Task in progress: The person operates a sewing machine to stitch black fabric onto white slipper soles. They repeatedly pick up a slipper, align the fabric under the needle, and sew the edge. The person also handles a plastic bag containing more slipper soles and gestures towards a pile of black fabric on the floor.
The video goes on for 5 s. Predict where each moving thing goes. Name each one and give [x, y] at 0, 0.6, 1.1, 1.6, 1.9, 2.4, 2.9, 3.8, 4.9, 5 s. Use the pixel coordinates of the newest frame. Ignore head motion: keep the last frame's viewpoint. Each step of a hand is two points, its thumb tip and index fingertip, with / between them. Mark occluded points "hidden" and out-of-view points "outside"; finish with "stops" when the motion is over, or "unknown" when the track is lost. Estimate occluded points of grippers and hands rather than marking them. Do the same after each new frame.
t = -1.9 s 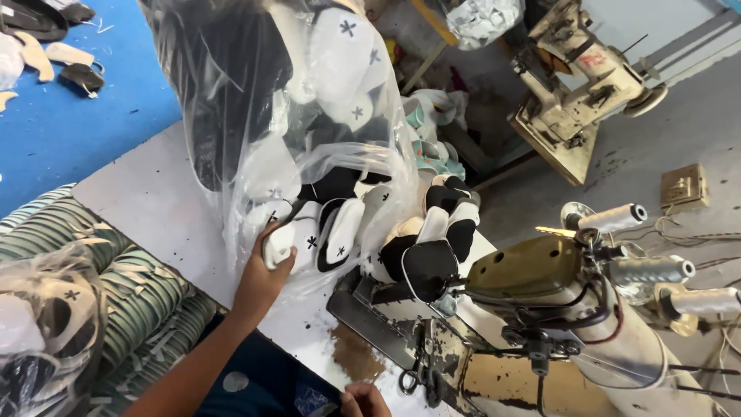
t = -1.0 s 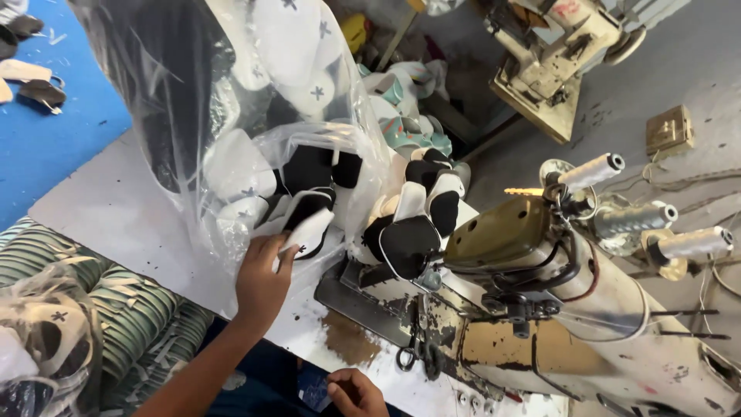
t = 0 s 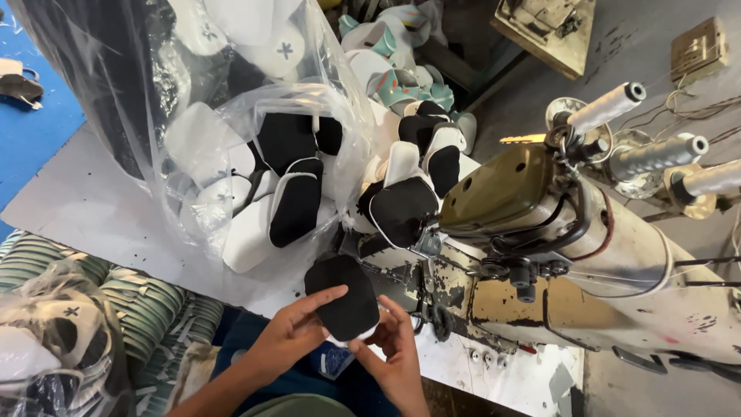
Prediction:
black and white slipper piece: [343, 298] [343, 290] [344, 308] [335, 313] [334, 319] [347, 321] [378, 303] [397, 229] [384, 227] [381, 231]
left hand: [328, 331]/[345, 292] [333, 312]/[347, 299] [338, 322]/[348, 306] [338, 327]/[352, 310] [345, 344]/[352, 316] [354, 348]/[363, 324] [385, 337]/[396, 303] [402, 252]/[417, 217] [375, 236]/[372, 215] [375, 250]/[373, 229]
right hand: [354, 342]/[381, 297] [348, 339]/[357, 324] [364, 325]/[372, 314] [356, 349]/[357, 340] [361, 347]/[368, 330] [365, 362]/[375, 333] [407, 308]/[403, 294] [404, 270]/[417, 272] [419, 250]/[429, 265] [420, 251]/[429, 265]

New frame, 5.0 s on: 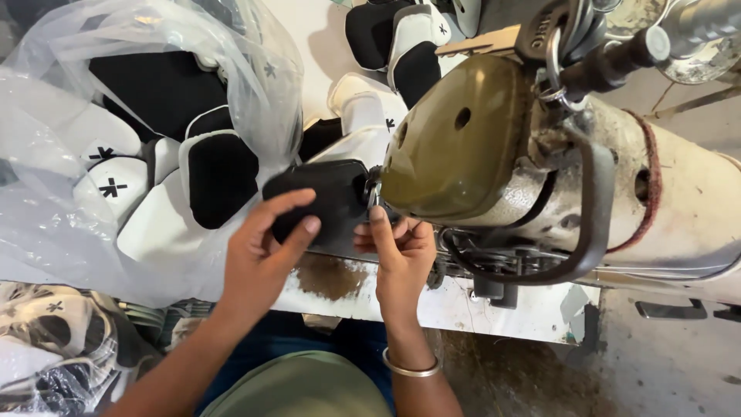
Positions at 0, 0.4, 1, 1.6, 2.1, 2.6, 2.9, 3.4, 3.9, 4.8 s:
black and white slipper piece: [317, 203] [337, 203] [343, 167] stops
black and white slipper piece: [220, 177] [220, 177] [220, 177] [224, 168] [290, 313] [302, 287] [307, 283] [315, 289] [325, 298] [333, 205]
left hand: [313, 230]/[307, 202] [342, 243]/[338, 214] [351, 201]/[348, 165] [228, 200]/[167, 164] [266, 340]/[288, 279] [292, 313]/[299, 282] [293, 317]/[307, 284] [298, 344]/[316, 293] [334, 348]/[345, 313] [346, 251]/[353, 193]
right hand: [378, 216]/[395, 231] [371, 232]/[390, 239] [617, 281]/[648, 307] [486, 291]/[498, 288] [308, 336]/[323, 290] [345, 321]/[333, 303] [350, 330]/[349, 300] [353, 342]/[352, 318] [363, 319]/[365, 293] [371, 236]/[395, 236]

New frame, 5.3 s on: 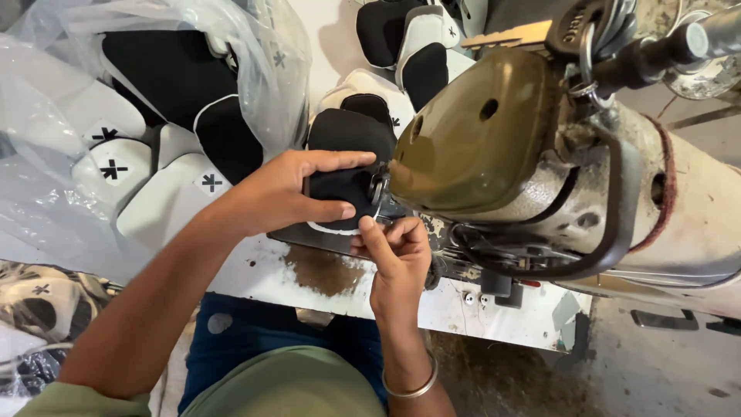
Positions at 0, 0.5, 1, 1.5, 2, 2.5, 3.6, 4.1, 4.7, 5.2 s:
black and white slipper piece: [347, 170] [318, 178] [327, 212] [352, 182] [360, 165] [327, 128] stops
black and white slipper piece: [171, 199] [171, 199] [171, 199] [171, 199] [171, 199] [180, 219] [290, 282] [325, 265] [331, 211] [341, 204]
left hand: [349, 214]/[374, 159] [336, 213]/[325, 176] [326, 254]/[319, 233] [354, 229]/[351, 197] [362, 200]/[366, 167] [163, 259]/[135, 220] [296, 323]/[308, 287] [357, 309]/[350, 256] [328, 265]/[341, 202] [331, 271]/[352, 207]
right hand: [372, 224]/[391, 236] [375, 217]/[400, 231] [372, 223]/[395, 233] [394, 233]/[406, 234] [600, 301]/[645, 332] [373, 296]/[370, 286] [322, 323]/[319, 306] [367, 246]/[369, 237] [371, 224]/[388, 234] [380, 220]/[396, 217]

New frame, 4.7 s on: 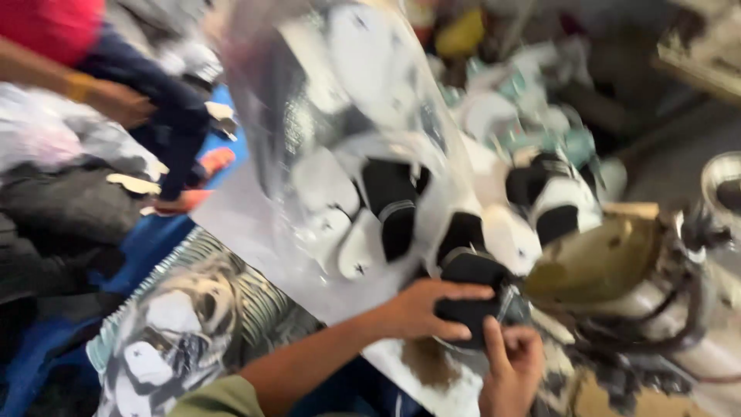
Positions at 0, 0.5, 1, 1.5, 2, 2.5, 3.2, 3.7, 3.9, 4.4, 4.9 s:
black and white slipper piece: [471, 299] [478, 298] [487, 296] [494, 270] [466, 268] [471, 282] [486, 290] [521, 273] [514, 261] stops
black and white slipper piece: [361, 246] [361, 246] [361, 246] [361, 246] [361, 246] [361, 246] [361, 246] [361, 246] [361, 246] [365, 233] [433, 360]
left hand: [464, 337]/[489, 293] [469, 342]/[498, 300] [477, 335]/[503, 295] [486, 306]/[511, 270] [471, 312]/[471, 278] [454, 300]/[455, 273] [482, 332]/[488, 304] [507, 303]/[521, 286] [483, 303]/[492, 276] [358, 256]/[343, 229] [392, 371]/[424, 370]
right hand: [492, 325]/[506, 340] [494, 327]/[511, 331] [492, 337]/[508, 352] [496, 323]/[511, 338] [496, 320]/[517, 337] [512, 318]/[523, 341] [500, 328]/[514, 342] outside outside [460, 390]/[467, 384] [449, 380]/[452, 362]

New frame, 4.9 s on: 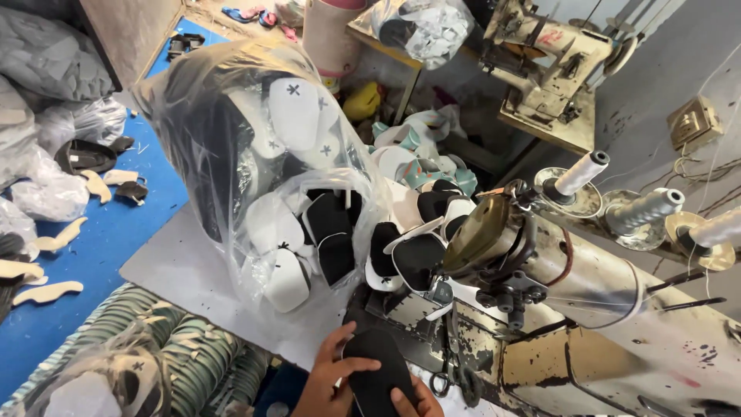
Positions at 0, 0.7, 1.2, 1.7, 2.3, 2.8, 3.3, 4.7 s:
black and white slipper piece: [379, 371] [371, 357] [380, 371] [406, 358] [408, 303] [411, 289] [417, 270] [400, 297]
left hand: [344, 384]/[370, 370] [370, 357]/[376, 338] [383, 394]/[391, 383] [418, 398]/[424, 363] [410, 329]/[415, 294] [410, 314]/[420, 286] [419, 292]/[430, 264] [406, 341]/[405, 324]
right hand: [397, 390]/[397, 375] [393, 405]/[386, 405] [401, 405]/[400, 396] [433, 357]/[428, 349] [422, 327]/[438, 329] [424, 329]/[437, 334] [430, 310]/[444, 326] [427, 320]/[442, 328]

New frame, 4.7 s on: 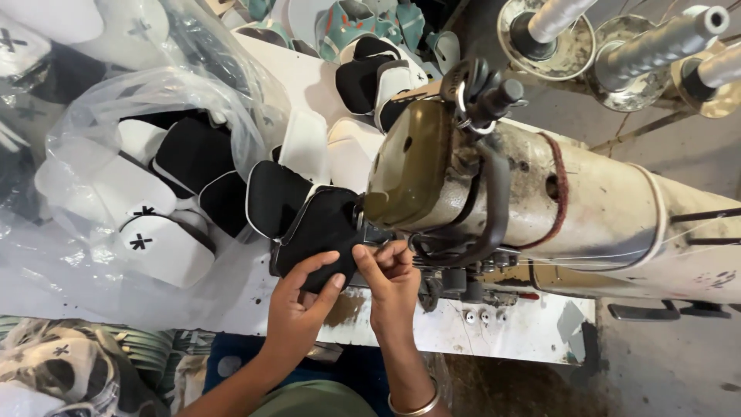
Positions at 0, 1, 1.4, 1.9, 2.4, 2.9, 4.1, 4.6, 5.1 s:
black and white slipper piece: [318, 237] [317, 198] stops
black and white slipper piece: [225, 203] [225, 203] [190, 214] [291, 311] [303, 322] [300, 312] [321, 242] [320, 220] [321, 193]
left hand: [340, 283]/[337, 262] [247, 217]/[217, 195] [194, 233]/[173, 219] [280, 317]/[265, 278] [303, 333]/[317, 302] [318, 349]/[320, 306] [347, 275]/[335, 221] [328, 261]/[335, 204] [329, 235]/[340, 177]
right hand: [363, 252]/[382, 257] [549, 298]/[571, 309] [354, 306]/[369, 283] [324, 329]/[322, 305] [334, 357]/[334, 326] [340, 352]/[344, 339] [355, 257]/[367, 249] [348, 263]/[365, 264] [351, 241]/[367, 258]

